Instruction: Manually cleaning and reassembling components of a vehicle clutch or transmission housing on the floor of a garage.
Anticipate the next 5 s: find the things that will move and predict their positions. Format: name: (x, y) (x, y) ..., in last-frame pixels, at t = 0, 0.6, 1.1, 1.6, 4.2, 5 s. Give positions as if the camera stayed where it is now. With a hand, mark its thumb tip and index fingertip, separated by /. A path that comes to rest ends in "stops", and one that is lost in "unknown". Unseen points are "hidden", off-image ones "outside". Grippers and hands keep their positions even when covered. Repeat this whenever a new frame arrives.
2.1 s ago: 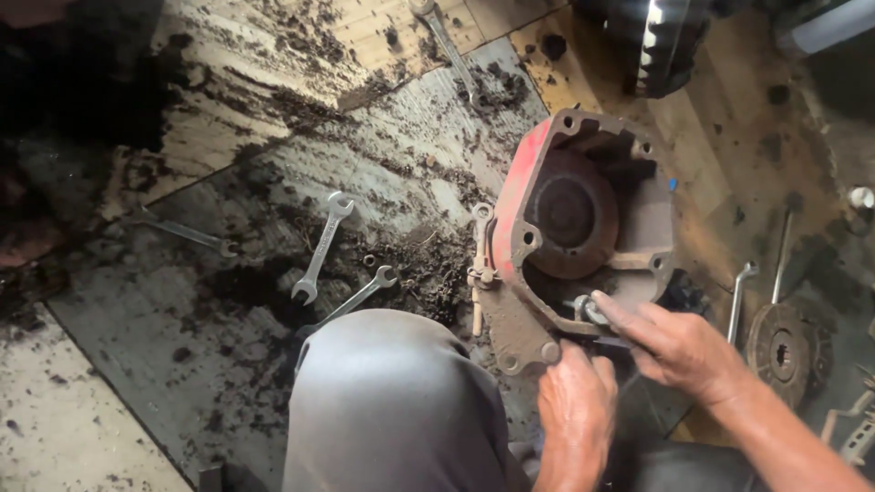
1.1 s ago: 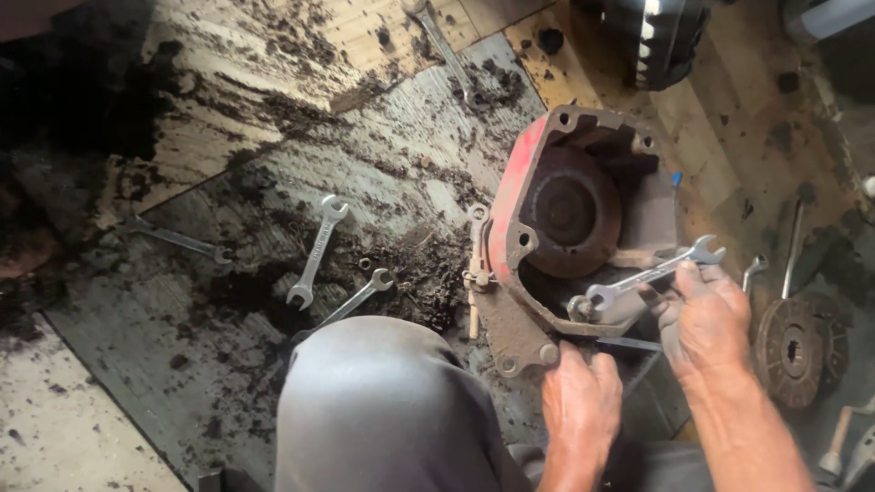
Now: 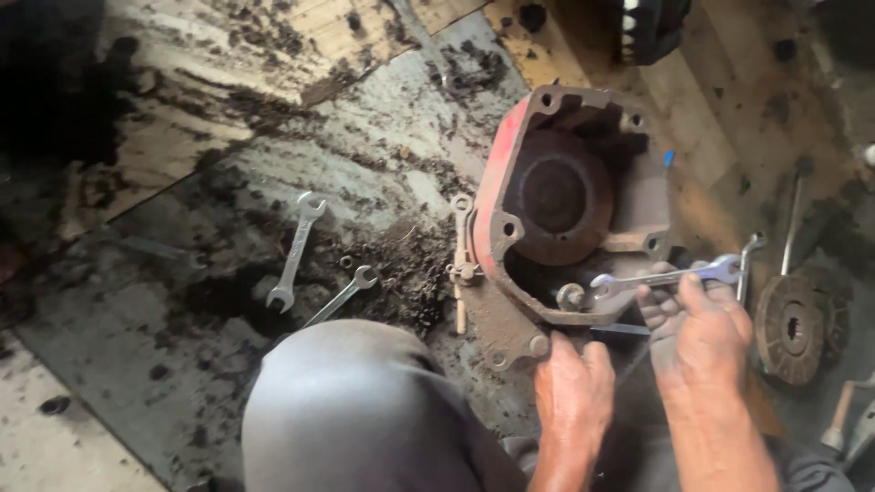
silver double open-end wrench: (666, 277) (647, 288) (658, 312) (656, 335) hidden hidden
forked metal linkage rod: (570, 324) (569, 325) (571, 328) (568, 329) hidden (590, 334)
small metal bolt: (576, 297) (579, 297) (579, 299) (576, 301) hidden (603, 303)
left hand: (594, 343)/(577, 343) (591, 342)/(573, 343) (595, 341)/(576, 342) (594, 344)/(574, 344) (595, 343)/(573, 348) (610, 352)/(588, 353)
right hand: (694, 274)/(689, 265) (655, 291)/(656, 282) (640, 311)/(648, 304) (640, 330)/(641, 326) (602, 278)/(617, 265) (606, 306)/(632, 322)

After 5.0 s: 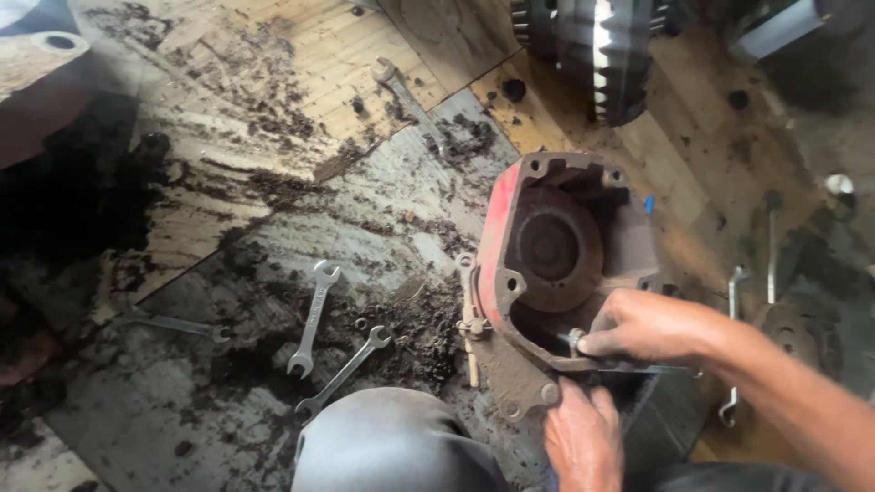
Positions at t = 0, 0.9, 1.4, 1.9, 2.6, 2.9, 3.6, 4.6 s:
silver double open-end wrench: hidden hidden hidden hidden (643, 461) (615, 460) (595, 456) (661, 401)
forked metal linkage rod: (577, 372) (573, 370) (576, 378) (565, 400) (543, 396) (549, 404) hidden (567, 404)
small metal bolt: (581, 342) (576, 336) (581, 369) (581, 369) (581, 369) (581, 369) (579, 378) (571, 369)
left hand: (597, 387)/(578, 391) (593, 385)/(576, 393) (599, 393)/(576, 395) (593, 415)/(562, 402) (577, 414)/(542, 395) (562, 408)/(572, 408) (542, 429)/(545, 425) (596, 419)/(570, 410)
right hand: (584, 344)/(611, 356) (587, 347)/(600, 340) (641, 358)/(642, 339) (631, 396)/(631, 384) (649, 428)/(626, 401) (608, 429)/(587, 419) (599, 419)/(583, 426) (677, 407)/(696, 403)

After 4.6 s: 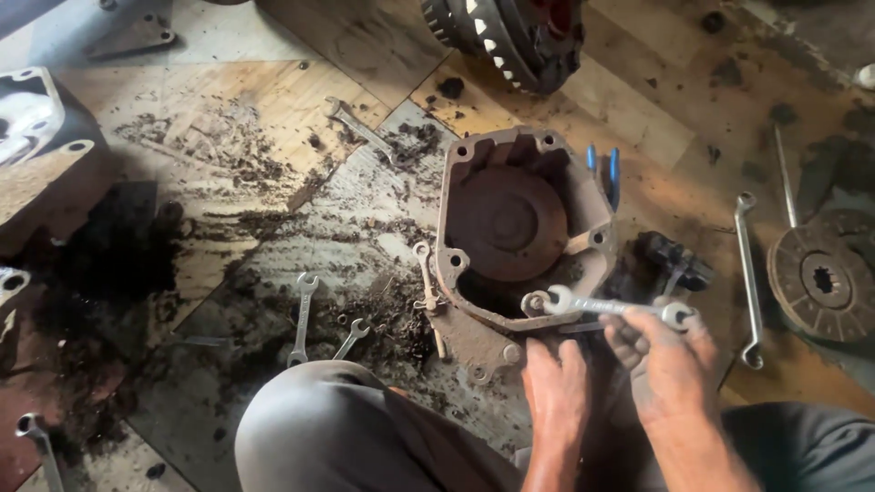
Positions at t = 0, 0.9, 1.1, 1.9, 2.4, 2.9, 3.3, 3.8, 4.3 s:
silver double open-end wrench: (618, 309) (593, 311) (590, 298) (582, 331) (571, 330) (548, 289) (548, 284) (547, 274) (564, 256)
forked metal linkage rod: (541, 333) (541, 332) (537, 332) (537, 319) (538, 314) (543, 304) (545, 297) (540, 294) (539, 289)
small metal bolt: (539, 302) (538, 301) (535, 303) (527, 290) (526, 286) (522, 276) (520, 270) (521, 268) (528, 261)
left hand: (564, 339)/(551, 339) (563, 336)/(551, 343) (557, 339)/(544, 342) (563, 325)/(553, 331) (566, 313)/(554, 319) (567, 303)/(560, 312) (569, 300)/(560, 308) stops
right hand: (633, 310)/(650, 303) (613, 318)/(633, 306) (609, 297)/(627, 273) (567, 298)/(555, 278) (546, 305)/(538, 280) (546, 292)/(543, 264) (543, 291)/(536, 255) (570, 281)/(520, 244) (579, 250)/(548, 240)

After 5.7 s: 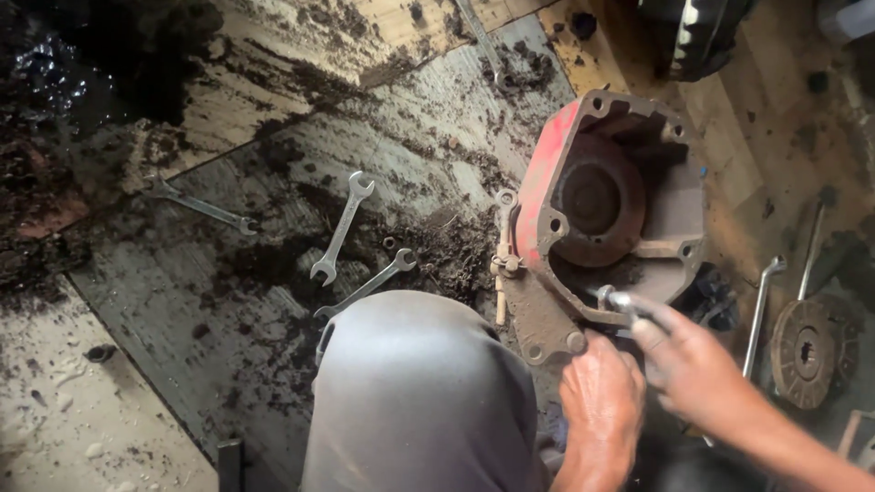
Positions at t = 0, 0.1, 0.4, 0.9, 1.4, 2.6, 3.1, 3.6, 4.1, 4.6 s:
silver double open-end wrench: (651, 320) (677, 315) (658, 271) (603, 264) (617, 264) (600, 277) (604, 293) (607, 308) (610, 322) (684, 342)
forked metal linkage rod: (599, 327) (598, 325) (600, 324) (601, 328) (597, 329) hidden hidden hidden hidden (582, 354)
left hand: (623, 351)/(604, 351) (617, 349)/(600, 351) (615, 351)/(601, 351) (616, 350)/(598, 350) (611, 354)/(596, 352) (600, 360)/(583, 352) outside outside (532, 351)/(516, 333) (615, 370)/(586, 350)
right hand: (634, 339)/(625, 284) (644, 331)/(645, 293) (660, 286)/(619, 266) (628, 286)/(611, 291) (632, 286)/(605, 283) (613, 309)/(622, 316) unknown

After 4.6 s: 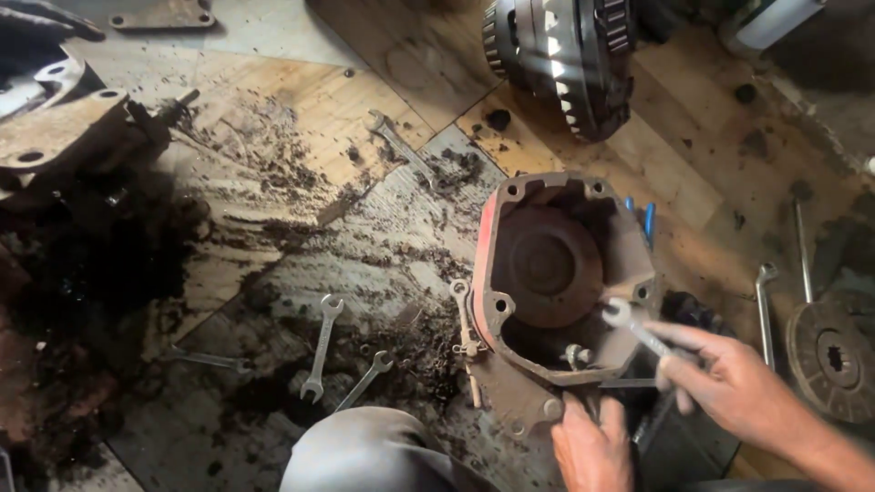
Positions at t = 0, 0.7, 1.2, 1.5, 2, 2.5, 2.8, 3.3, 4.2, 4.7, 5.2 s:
silver double open-end wrench: (659, 346) (670, 352) (647, 374) (641, 375) (600, 356) (620, 371) (616, 376) (640, 341) (617, 383) (680, 372) hidden
forked metal linkage rod: (577, 387) (580, 369) (579, 379) (577, 387) (567, 382) (572, 397) (570, 392) (572, 400) (570, 401) (567, 409) (561, 406)
small metal bolt: (582, 355) (582, 355) (582, 355) (582, 355) (582, 355) (582, 355) (582, 355) (582, 355) (582, 355) (582, 355) (565, 370)
blue rag: hidden hidden (654, 458) (644, 469) (648, 463) (655, 480) (654, 476) (656, 485) outside outside outside
left hand: (608, 394)/(582, 381) (617, 389)/(590, 394) (612, 391)/(591, 418) (603, 399)/(584, 427) (589, 395)/(581, 420) (594, 401)/(590, 418) (593, 401)/(589, 413) (598, 406)/(591, 416) (597, 402)/(591, 416) (593, 414)/(577, 415) (591, 424)/(567, 415)
right hand: (660, 361)/(644, 331) (687, 402)/(671, 359) (665, 400)/(660, 364) (671, 410)/(656, 374) (643, 395)/(623, 357) (684, 404)/(645, 364) (670, 412)/(638, 374) (703, 411)/(672, 371) (673, 419)/(664, 392) (696, 373)/(705, 353) (566, 381)/(549, 362)

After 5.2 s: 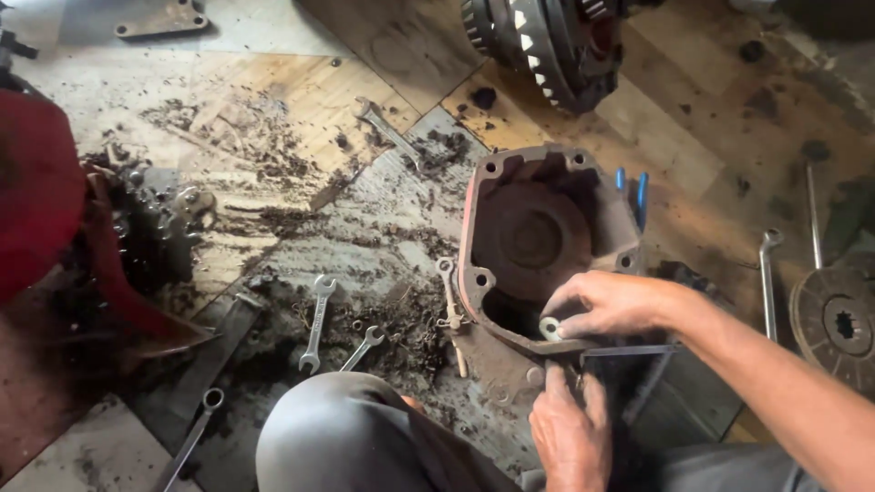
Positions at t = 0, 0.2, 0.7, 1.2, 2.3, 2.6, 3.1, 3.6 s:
forked metal linkage rod: (563, 362) (560, 359) (564, 362) (554, 361) (544, 365) (567, 394) (380, 416) (116, 447)
small metal bolt: (563, 327) (563, 326) (563, 326) (563, 325) (667, 354) (698, 363) (673, 335) hidden
blue rag: (627, 448) (622, 447) (609, 443) (605, 440) (604, 447) (619, 467) outside outside
left hand: (591, 376)/(569, 371) (590, 372)/(571, 374) (560, 367)/(562, 410) (557, 360)/(566, 388) (553, 375)/(559, 377) (565, 390)/(589, 408) (479, 447)/(493, 443) (168, 450)/(156, 451)
right hand: (564, 337)/(551, 322) (562, 336)/(545, 321) (552, 329)/(555, 319) (576, 331)/(543, 316) (633, 310)/(626, 290) (685, 364)/(669, 358) (658, 337)/(646, 347) outside/(321, 459)

